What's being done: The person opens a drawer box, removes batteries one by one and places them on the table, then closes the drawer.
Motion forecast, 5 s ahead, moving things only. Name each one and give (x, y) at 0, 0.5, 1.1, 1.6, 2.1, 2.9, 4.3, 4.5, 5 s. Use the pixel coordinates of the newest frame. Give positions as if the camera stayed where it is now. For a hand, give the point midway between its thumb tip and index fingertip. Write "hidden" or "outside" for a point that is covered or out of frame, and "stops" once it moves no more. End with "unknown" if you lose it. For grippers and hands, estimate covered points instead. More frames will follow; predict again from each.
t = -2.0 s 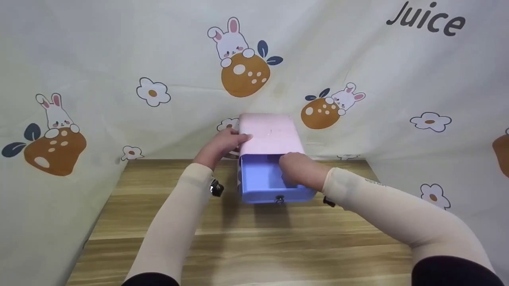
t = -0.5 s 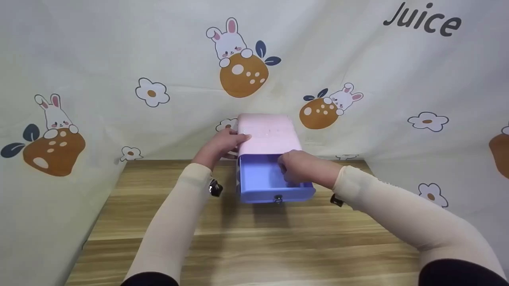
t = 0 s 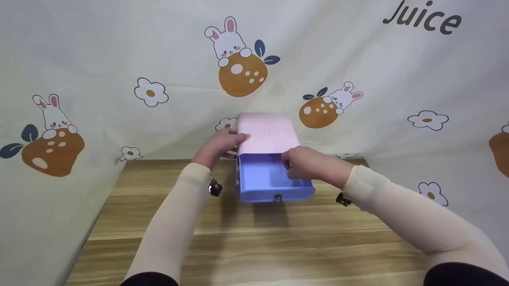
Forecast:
yellow and black batteries: (287, 164) (297, 159) (307, 152) (311, 148) (315, 147) (317, 144) (313, 147) stops
right hand: (288, 174) (296, 170) (304, 161) (307, 157) (311, 155) (312, 152) (309, 154) (307, 156) (306, 159)

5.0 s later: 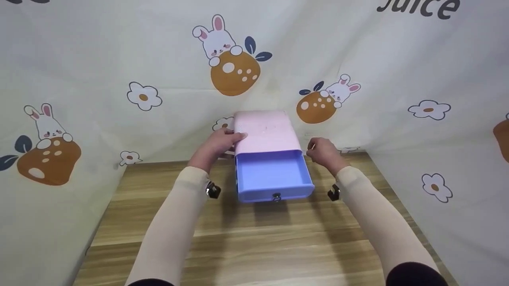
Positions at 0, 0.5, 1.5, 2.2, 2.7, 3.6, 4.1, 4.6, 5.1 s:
yellow and black batteries: (312, 147) (312, 153) (310, 158) (309, 161) hidden hidden (309, 169) stops
right hand: (306, 155) (303, 159) (304, 164) (305, 165) (303, 166) (304, 164) (307, 158) (313, 154) (298, 193)

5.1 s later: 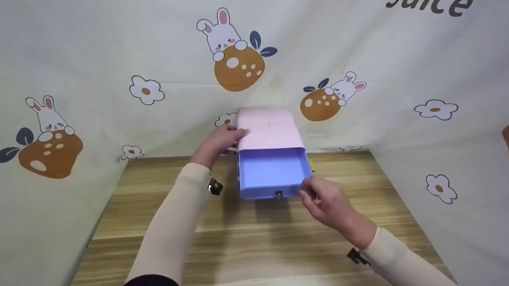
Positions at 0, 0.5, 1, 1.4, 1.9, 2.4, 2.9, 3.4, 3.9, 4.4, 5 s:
blue plastic drawer: (274, 175) (274, 175) (274, 175) (274, 175) (275, 175) (275, 175) (275, 172) (275, 169) (275, 167) stops
right hand: (300, 192) (280, 211) (277, 210) (277, 209) (277, 207) (276, 207) (274, 204) (272, 195) (272, 189) (272, 186) (271, 184)

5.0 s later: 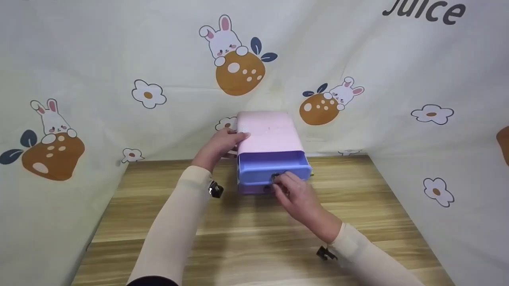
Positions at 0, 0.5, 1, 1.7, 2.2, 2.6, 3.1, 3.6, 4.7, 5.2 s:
right hand: (271, 187) (270, 185) (269, 182) (268, 178) (267, 175) (266, 174) (266, 172) (266, 170) (268, 172) (268, 192)

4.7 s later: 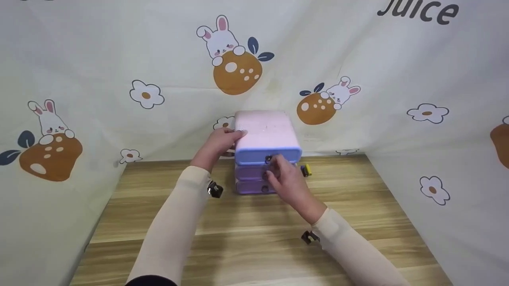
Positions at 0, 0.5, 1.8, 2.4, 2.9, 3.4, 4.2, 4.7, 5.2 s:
purple plastic drawer: (261, 172) (261, 172) (266, 175) (268, 178) (267, 179) (266, 180) (268, 182) (270, 183) (271, 185)
right hand: (266, 171) (265, 191) (262, 187) (265, 191) (264, 192) (265, 194) (266, 200) (265, 204) (266, 207)

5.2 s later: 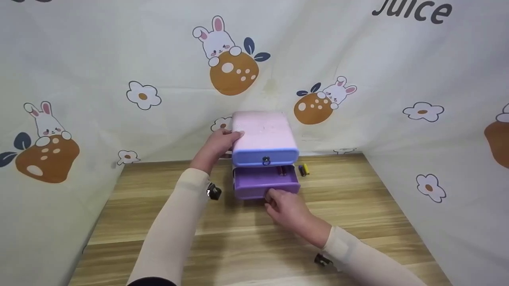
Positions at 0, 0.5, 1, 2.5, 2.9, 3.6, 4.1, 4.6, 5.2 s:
purple plastic drawer: (266, 184) (265, 185) (266, 187) (267, 191) stops
right hand: (264, 207) (266, 209) (268, 213) (269, 222) (268, 224) (269, 228) (270, 229) (270, 225) (273, 194)

